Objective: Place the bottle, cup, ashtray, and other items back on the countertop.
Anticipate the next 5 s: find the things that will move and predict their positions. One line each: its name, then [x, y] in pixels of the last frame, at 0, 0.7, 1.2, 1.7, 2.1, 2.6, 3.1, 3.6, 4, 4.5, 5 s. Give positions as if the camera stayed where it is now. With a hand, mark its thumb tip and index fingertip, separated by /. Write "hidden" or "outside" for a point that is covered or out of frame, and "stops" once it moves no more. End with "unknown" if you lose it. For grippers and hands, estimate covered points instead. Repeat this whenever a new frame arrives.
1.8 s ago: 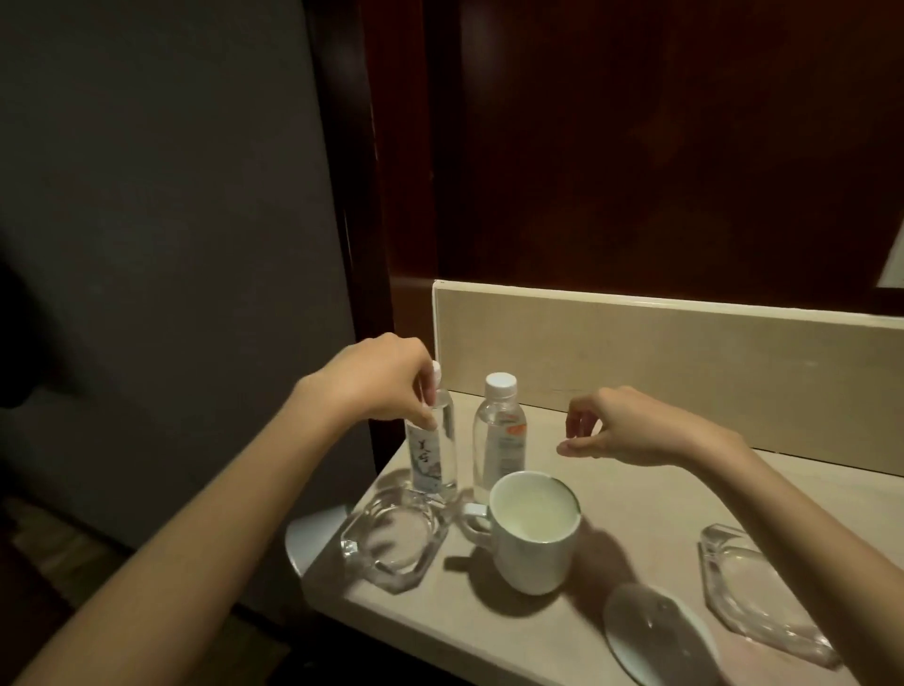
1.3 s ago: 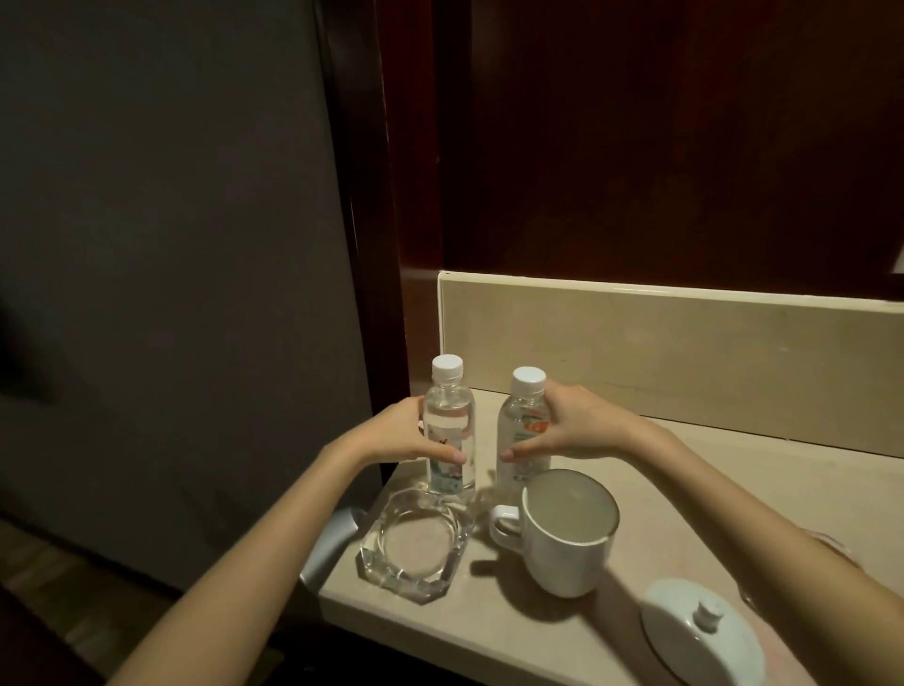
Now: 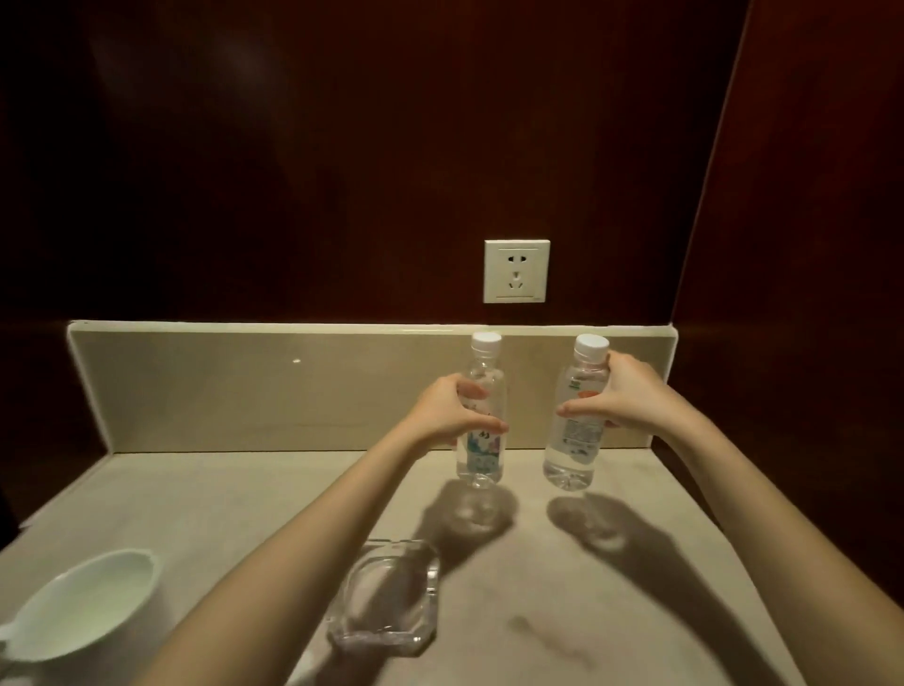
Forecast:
clear water bottle with white cap: [482, 414] [607, 414] [616, 405] stops
clear water bottle with white cap: [578, 414] [656, 408] [649, 412] [652, 412] [653, 413] [655, 413] [658, 414] [655, 414] [661, 412] [656, 422] [656, 422]
left hand: [514, 431]/[495, 395] [634, 425]/[583, 394] [636, 422]/[591, 391] [635, 422]/[590, 397] [628, 429]/[592, 400] [628, 429]/[594, 401] [630, 429]/[595, 400] [631, 430]/[594, 399] [586, 450]/[575, 425] [470, 498]/[467, 469] [260, 529]/[267, 491]
right hand: [559, 410]/[572, 375] [639, 401]/[660, 364] [635, 405]/[662, 373] [668, 356]/[658, 333] [660, 362]/[663, 350] [663, 363]/[666, 348] [664, 364]/[663, 348] [663, 363]/[663, 349] [665, 380]/[660, 356] [548, 465]/[543, 440] [357, 541]/[358, 502]

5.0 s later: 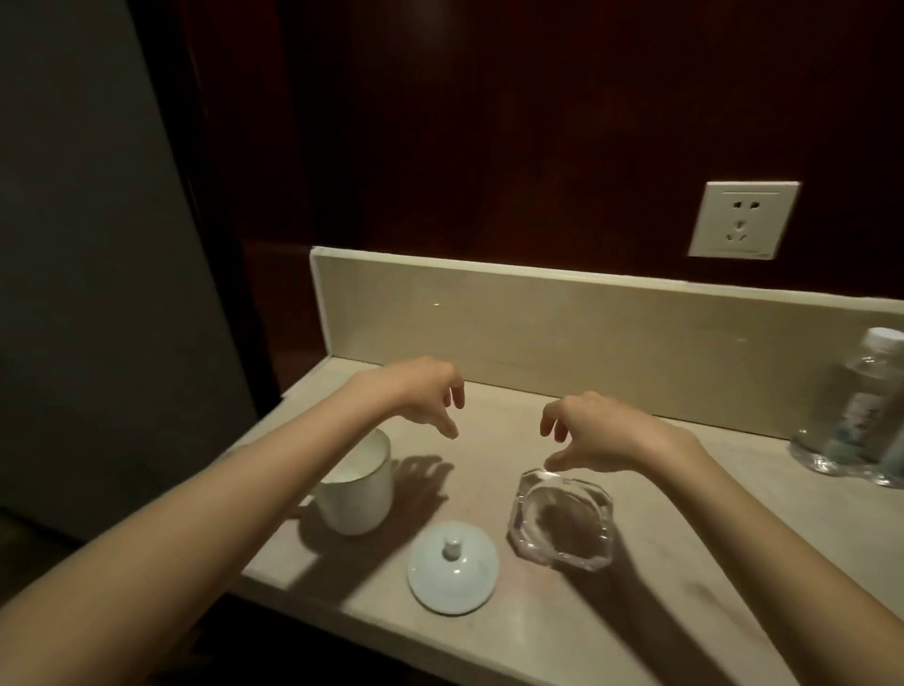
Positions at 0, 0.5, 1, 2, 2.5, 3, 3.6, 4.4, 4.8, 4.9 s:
white ceramic mug: [355, 484] [355, 484] [345, 481] [340, 488] [345, 490] [343, 492] [338, 491] [610, 433] [743, 452] [759, 450]
white ceramic mug lid: [453, 566] [453, 566] [451, 565] [342, 449] [346, 449] [337, 448] [344, 447] [618, 392] [756, 412] [772, 411]
left hand: [451, 434]/[455, 406] [294, 453]/[306, 435] [307, 474]/[310, 473] [305, 474]/[304, 488] [307, 474]/[311, 485] [306, 474]/[311, 484] [306, 486]/[318, 480] [580, 427]/[583, 423] [708, 441]/[706, 435] [722, 441]/[717, 434]
right hand: [534, 466]/[533, 433] [442, 498]/[447, 471] [426, 552]/[441, 524] [339, 427]/[334, 415] [345, 426]/[337, 419] [314, 462]/[337, 401] [347, 511]/[347, 455] [629, 459]/[626, 410] [760, 472]/[752, 424] [775, 471]/[767, 424]

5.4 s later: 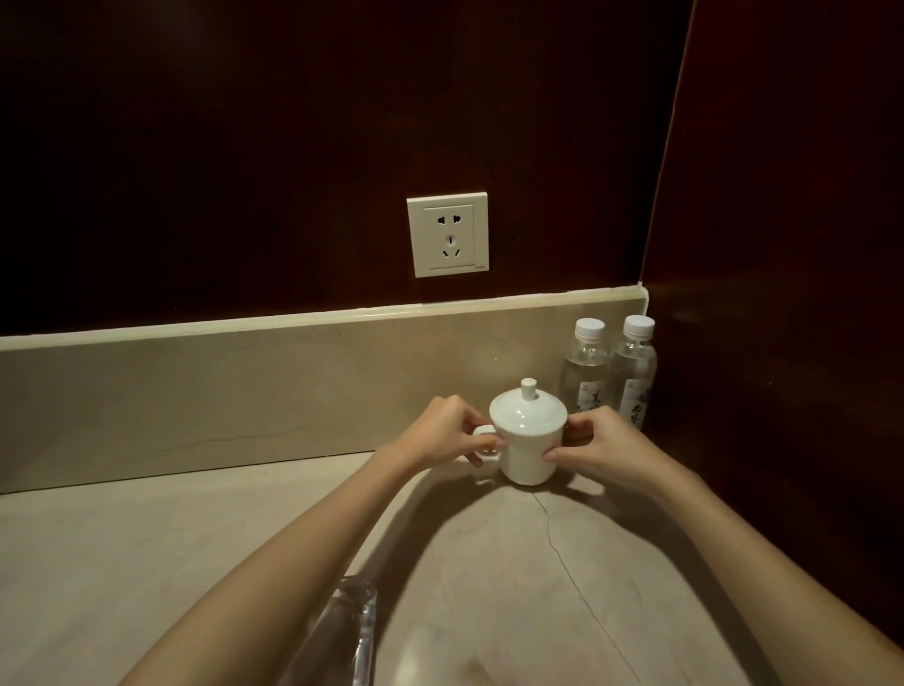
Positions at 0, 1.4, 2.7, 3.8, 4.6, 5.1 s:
white ceramic mug: [528, 446] [544, 422] stops
square glass ashtray: [339, 636] [339, 636] [309, 653] outside [6, 532] [4, 521]
left hand: [502, 444]/[485, 449] [331, 510]/[334, 479] [276, 649]/[240, 657] outside outside outside
right hand: [544, 461]/[541, 441] [427, 514]/[443, 507] [351, 648]/[371, 667] [44, 565]/[67, 578] [45, 528]/[65, 538] [39, 511]/[66, 524]

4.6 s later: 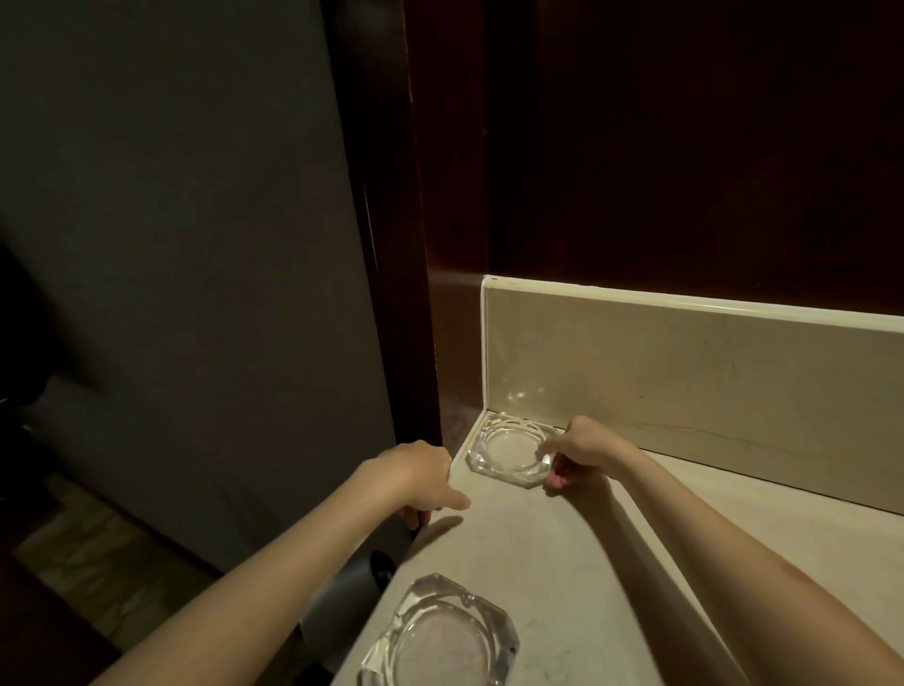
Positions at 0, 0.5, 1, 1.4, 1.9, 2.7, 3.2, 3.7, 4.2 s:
square glass ashtray: [441, 644] [441, 644] [441, 644] [441, 644] [438, 657] [646, 555] [661, 533] [604, 478] [579, 457]
left hand: [466, 499]/[432, 511] [457, 521]/[425, 529] [458, 535]/[423, 545] [435, 600]/[401, 595] [406, 636]/[387, 635] [597, 538]/[587, 548] [623, 513]/[599, 520] [558, 510]/[533, 510] [539, 519]/[519, 515]
right hand: [540, 457]/[550, 472] [527, 438]/[544, 457] [531, 511]/[563, 525] [512, 612]/[550, 630] [477, 675]/outside [707, 573]/[727, 615] [712, 547]/[720, 579] [644, 491]/[650, 513] [611, 467]/[621, 486]

